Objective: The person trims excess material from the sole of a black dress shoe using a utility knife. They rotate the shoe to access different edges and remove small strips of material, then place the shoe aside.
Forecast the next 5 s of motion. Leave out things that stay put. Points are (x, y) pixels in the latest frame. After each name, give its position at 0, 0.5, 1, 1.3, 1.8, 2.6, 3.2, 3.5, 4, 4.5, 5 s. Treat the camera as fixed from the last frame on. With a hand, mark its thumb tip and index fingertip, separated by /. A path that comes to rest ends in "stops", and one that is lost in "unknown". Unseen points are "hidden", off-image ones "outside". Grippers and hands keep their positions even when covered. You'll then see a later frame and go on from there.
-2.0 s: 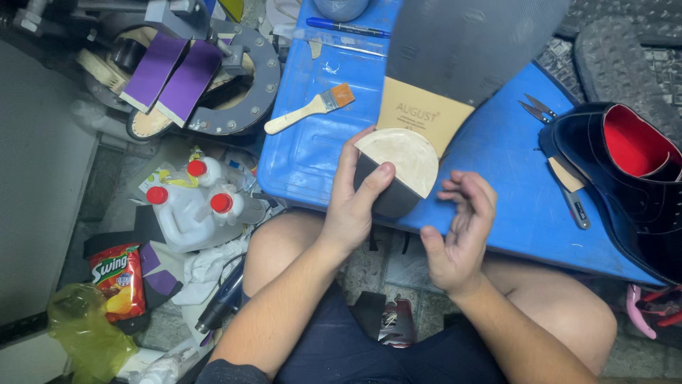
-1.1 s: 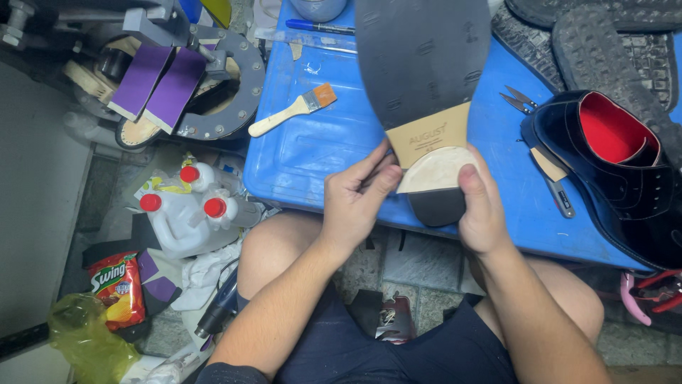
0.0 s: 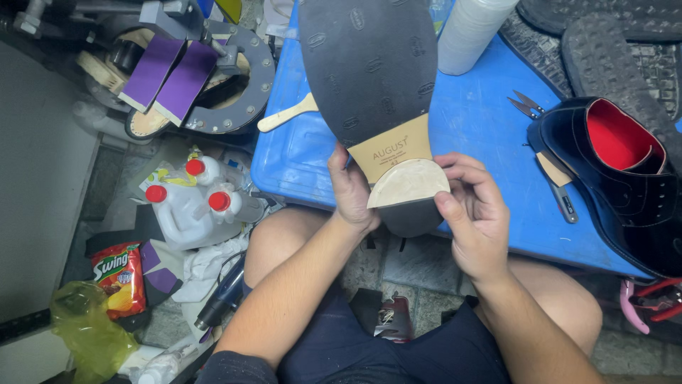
black dress shoe with cream insole: (382, 107) (429, 102) (442, 98) (445, 98) (415, 113) (401, 144) (408, 150) (412, 146) (428, 135) (407, 114) (407, 114)
black dress shoe with red insole: (620, 183) (620, 183) (620, 183) (620, 183) (620, 183) (620, 183) (620, 183) (620, 183) (622, 166) (585, 162) (322, 171)
left hand: (335, 143)/(383, 127) (392, 154)/(394, 121) (412, 165)/(399, 127) (415, 201)/(404, 162) (361, 200)/(365, 193) (359, 217)/(367, 214) (357, 225)/(366, 223) (399, 276)/(384, 247) (483, 231)/(475, 199) (471, 244)/(448, 146) (286, 240)/(230, 235)
right hand: (440, 196)/(444, 175) (463, 167)/(461, 153) (424, 196)/(457, 142) (420, 194)/(458, 145) (445, 200)/(453, 147) (458, 195)/(441, 160) (469, 176)/(454, 161) (475, 185)/(469, 165) (582, 180)/(662, 125) (560, 195)/(577, 138) (414, 217)/(458, 159)

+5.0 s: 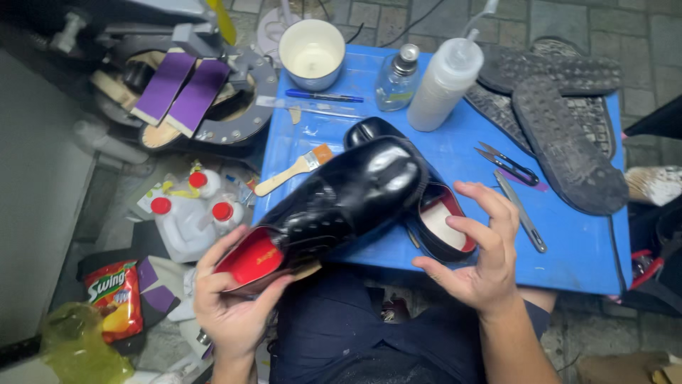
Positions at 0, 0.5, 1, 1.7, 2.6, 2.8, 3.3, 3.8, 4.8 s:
black dress shoe with cream insole: (428, 194) (456, 200) outside outside outside outside hidden hidden hidden
black dress shoe with red insole: (325, 211) (307, 199) (377, 191) (391, 189) (418, 203) (389, 216) (343, 194) (371, 190) (380, 182)
black and red folding utility knife: hidden hidden outside (678, 260) (680, 258) (615, 246) (442, 259) (433, 264) (438, 256)
left hand: (293, 277)/(244, 273) (289, 246)/(238, 241) (353, 226)/(320, 212) (372, 221)/(358, 202) (402, 220)/(396, 207) (366, 239)/(371, 229) (331, 231)/(339, 217) (376, 243)/(334, 222) (398, 225)/(405, 214)
right hand: (407, 261)/(446, 218) (480, 276)/(520, 282) outside (628, 266)/(652, 272) (654, 271)/(675, 257) (606, 275)/(606, 241) (437, 270)/(429, 238) (410, 278)/(411, 250) (409, 271)/(412, 246)

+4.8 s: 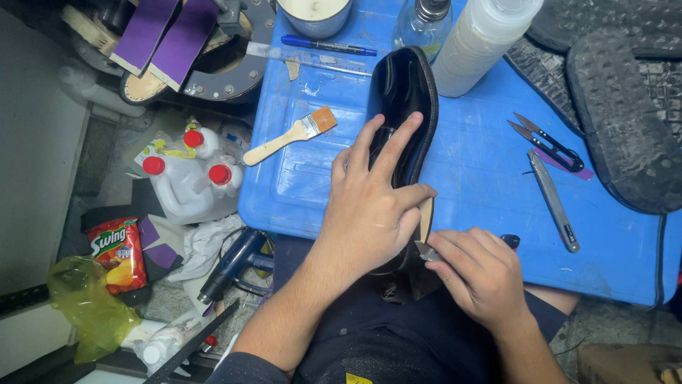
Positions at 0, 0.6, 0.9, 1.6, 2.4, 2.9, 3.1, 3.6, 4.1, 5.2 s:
black dress shoe with red insole: (400, 155) (398, 153) (399, 153) (387, 158) (361, 168) (363, 172) (360, 173) (374, 172) (378, 176) (383, 186)
black and red folding utility knife: (464, 250) (464, 248) (470, 250) (512, 238) (509, 238) (507, 242) (517, 239) (534, 224) (546, 226) (601, 200)
left hand: (417, 212)/(428, 199) (416, 211)/(427, 199) (414, 209)/(426, 196) (403, 186)/(421, 171) (410, 168)/(396, 150) (401, 185)/(400, 165) (376, 240)/(395, 145) (418, 238)/(420, 161) (461, 249)/(434, 251) (355, 266)/(352, 275)
right hand: (427, 263)/(432, 236) (426, 261)/(431, 234) (434, 265)/(436, 235) (489, 235)/(491, 209) (491, 232)/(486, 213) (509, 217)/(506, 194) (524, 213)/(530, 199) (544, 216)/(557, 193) (555, 218)/(571, 193) (572, 196)/(585, 186)

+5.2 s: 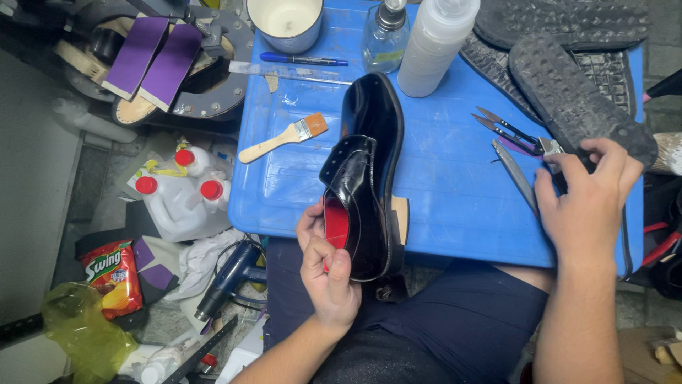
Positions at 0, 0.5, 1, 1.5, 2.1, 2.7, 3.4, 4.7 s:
black dress shoe with red insole: (364, 178) (352, 165) (376, 159) (383, 156) (386, 152) (385, 151) (385, 149) (387, 158)
black and red folding utility knife: (561, 176) (568, 193) stops
slim grey snap-off knife: (517, 178) (498, 177) (448, 247) (449, 240) (451, 233) (449, 228) (451, 229) (494, 222)
left hand: (343, 253)/(342, 265) (329, 240)/(349, 223) (361, 231)/(348, 218) (423, 251)/(410, 189) (426, 252)/(419, 181) (427, 250)/(420, 181) (428, 250)/(419, 181) (406, 248)/(347, 155)
right hand: (539, 178)/(549, 168) (491, 183)/(496, 167) (433, 244)/(430, 224) (435, 241)/(432, 222) (435, 240)/(433, 221) (434, 239)/(432, 221) (435, 237)/(431, 218) (497, 226)/(508, 212)

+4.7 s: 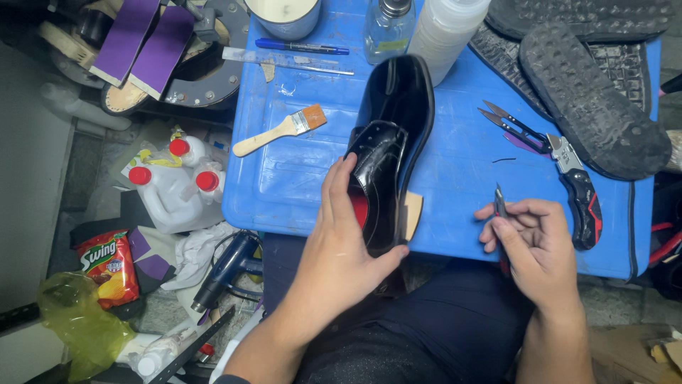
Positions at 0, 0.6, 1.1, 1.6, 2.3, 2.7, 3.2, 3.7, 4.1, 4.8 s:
black dress shoe with red insole: (388, 155) (426, 166) (427, 164) (422, 163) (422, 142) stops
slim grey snap-off knife: (502, 226) (537, 214) (504, 247) (444, 232) (418, 179) (412, 177) (410, 178) (407, 177) (410, 181) (418, 181)
left hand: (407, 248)/(346, 150) (356, 210)/(392, 141) (363, 200)/(356, 131) (353, 189)/(353, 113) (356, 147)/(337, 103) (379, 185)/(346, 152) (382, 181)/(349, 152) stops
right hand: (502, 223)/(514, 209) (549, 223)/(564, 179) (490, 251)/(472, 221) (416, 236)/(414, 212) (408, 189)/(407, 175) (396, 180)/(399, 168) (390, 182)/(394, 172) (393, 184)/(402, 177) (396, 189)/(403, 178) (407, 196)/(412, 185)

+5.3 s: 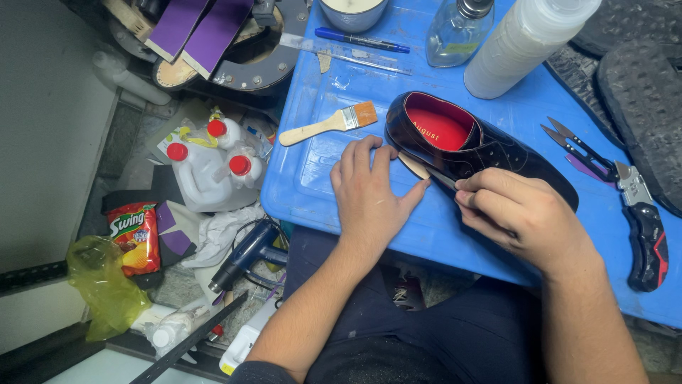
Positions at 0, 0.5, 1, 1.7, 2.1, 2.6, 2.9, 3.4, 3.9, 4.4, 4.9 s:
black dress shoe with red insole: (482, 153) (482, 153) (482, 153) (482, 153) (482, 153) (482, 153) (482, 153) (482, 153) (482, 153) (482, 153) (476, 169)
slim grey snap-off knife: (474, 199) (485, 204) (454, 188) (454, 188) (463, 193) (473, 196) (451, 185) (448, 186) (453, 192) (473, 204) (556, 246)
left hand: (426, 185)/(393, 155) (424, 185)/(392, 155) (423, 184)/(391, 156) (422, 185)/(391, 156) (423, 185)/(392, 155) (423, 185)/(391, 155) (421, 184)/(390, 155) (422, 186)/(393, 155) (422, 186)/(392, 153) (430, 189)/(388, 144) (419, 184)/(398, 141)
right hand: (458, 210)/(470, 202) (469, 211)/(481, 200) (439, 191)/(452, 189) (440, 194)/(454, 194) (448, 203)/(464, 200) (460, 200)/(476, 194) (436, 191)/(453, 187) (434, 193)/(454, 196) (437, 204)/(455, 206) (462, 210)/(479, 209) (565, 259)/(582, 248)

